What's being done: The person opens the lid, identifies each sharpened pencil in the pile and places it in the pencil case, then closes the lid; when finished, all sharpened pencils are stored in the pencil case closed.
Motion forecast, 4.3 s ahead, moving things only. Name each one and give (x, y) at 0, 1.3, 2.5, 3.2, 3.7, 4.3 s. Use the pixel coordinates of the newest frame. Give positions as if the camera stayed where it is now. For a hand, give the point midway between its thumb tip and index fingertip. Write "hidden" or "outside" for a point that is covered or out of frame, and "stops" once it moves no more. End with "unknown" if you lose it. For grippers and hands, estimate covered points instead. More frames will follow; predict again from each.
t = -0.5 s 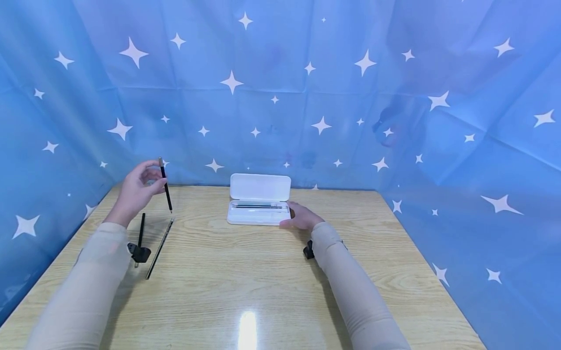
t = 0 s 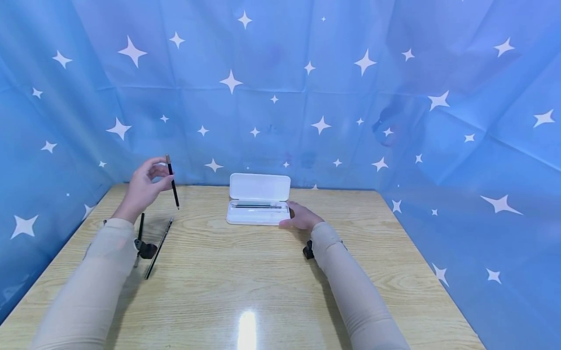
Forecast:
black sharpened pencil: (173, 183) (193, 179) (216, 180) (225, 183) (230, 188) (236, 192)
left hand: (179, 168) (197, 165) (221, 168) (231, 173) (237, 178) (245, 184)

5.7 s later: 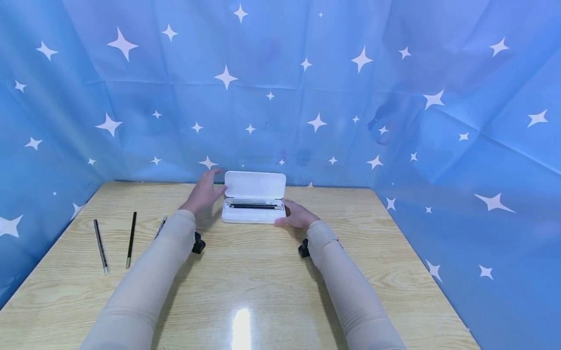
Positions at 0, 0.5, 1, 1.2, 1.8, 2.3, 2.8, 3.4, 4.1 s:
left hand: (231, 179) (235, 177) (236, 180) (235, 181) (235, 182) (235, 187) (236, 199) (236, 206) (235, 206)

